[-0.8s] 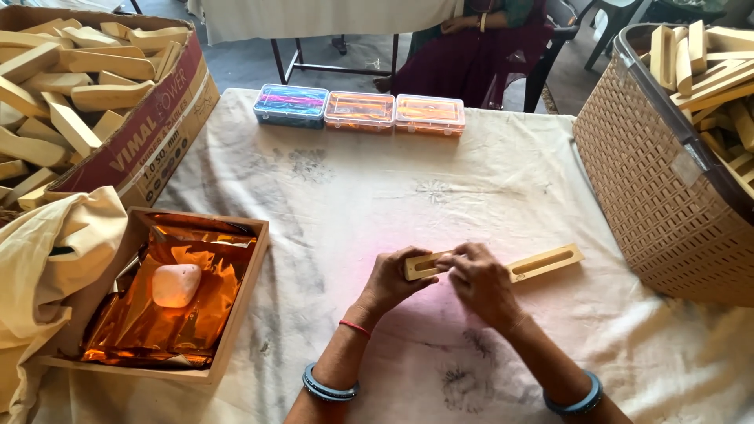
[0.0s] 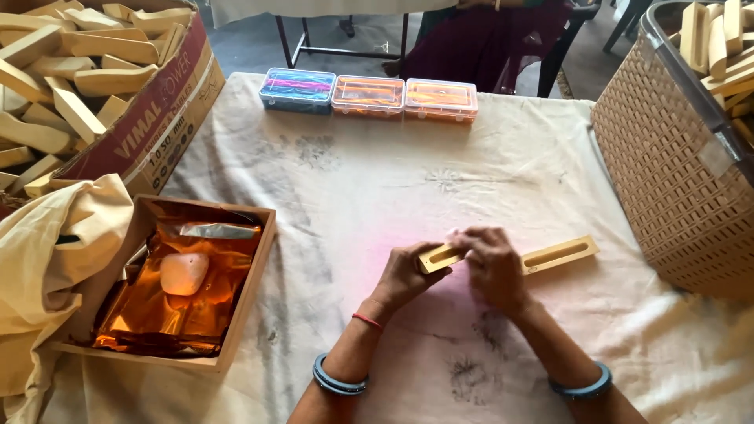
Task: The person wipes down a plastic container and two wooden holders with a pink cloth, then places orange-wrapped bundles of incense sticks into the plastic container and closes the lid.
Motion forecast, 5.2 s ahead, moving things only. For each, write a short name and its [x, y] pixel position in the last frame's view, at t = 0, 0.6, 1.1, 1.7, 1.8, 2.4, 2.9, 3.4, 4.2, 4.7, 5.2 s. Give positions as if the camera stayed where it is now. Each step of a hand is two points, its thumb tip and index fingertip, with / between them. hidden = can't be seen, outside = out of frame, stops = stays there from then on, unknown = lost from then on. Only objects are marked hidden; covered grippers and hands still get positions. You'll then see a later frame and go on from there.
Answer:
slotted wooden holder: [449, 253] [451, 252] [452, 260] [453, 256] [453, 256] [460, 253] [458, 256] [454, 260] [448, 247] [449, 248] [403, 247]
pink cloth: [456, 239] [439, 250] [467, 249] [476, 243] [476, 243] [428, 264] [485, 238] [462, 250] [450, 271] [481, 270] [446, 302]
left hand: [450, 269]/[443, 248] [449, 266]/[446, 244] [452, 274]/[448, 245] [450, 275]/[447, 245] [451, 275]/[447, 244] [448, 274]/[448, 249] [454, 277]/[447, 242] [453, 277]/[449, 246] [419, 235]/[437, 243] [442, 254]/[443, 240] [386, 225]/[368, 222]
right hand: [471, 252]/[455, 242] [456, 270]/[445, 255] [473, 262]/[467, 258] [478, 257]/[475, 247] [475, 258]/[475, 246] [447, 283]/[431, 263] [486, 252]/[488, 238] [467, 265]/[468, 257] [449, 263]/[445, 241] [481, 238]/[476, 221] [446, 276]/[448, 270]

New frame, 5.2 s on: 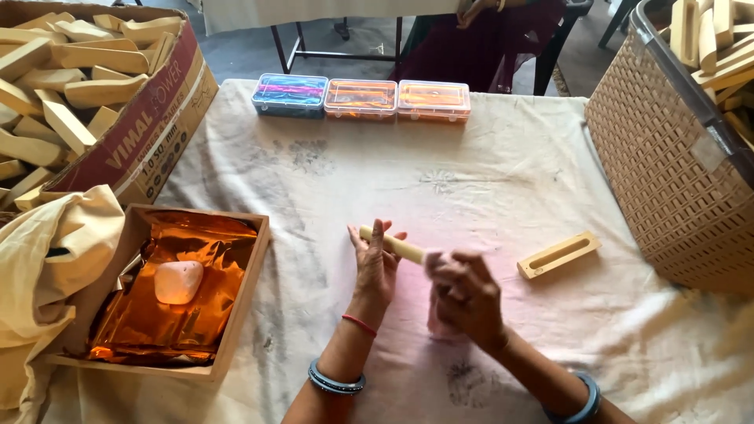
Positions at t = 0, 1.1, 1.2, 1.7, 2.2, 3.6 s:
slotted wooden holder: [398, 246] [417, 249] [420, 264] [441, 242] [426, 240] [439, 256]
pink cloth: [441, 300] [426, 280] [431, 267] [453, 250] [432, 258] [449, 240]
left hand: [380, 225]/[363, 222] [407, 235]/[417, 216] [413, 235]/[426, 218] [440, 246]/[441, 224] [424, 240]/[422, 218] [424, 236]/[445, 225]
right hand: [440, 274]/[442, 268] [432, 288]/[426, 253] [436, 283]/[429, 252] [453, 258]/[455, 222] [436, 278]/[431, 249] [450, 257]/[453, 226]

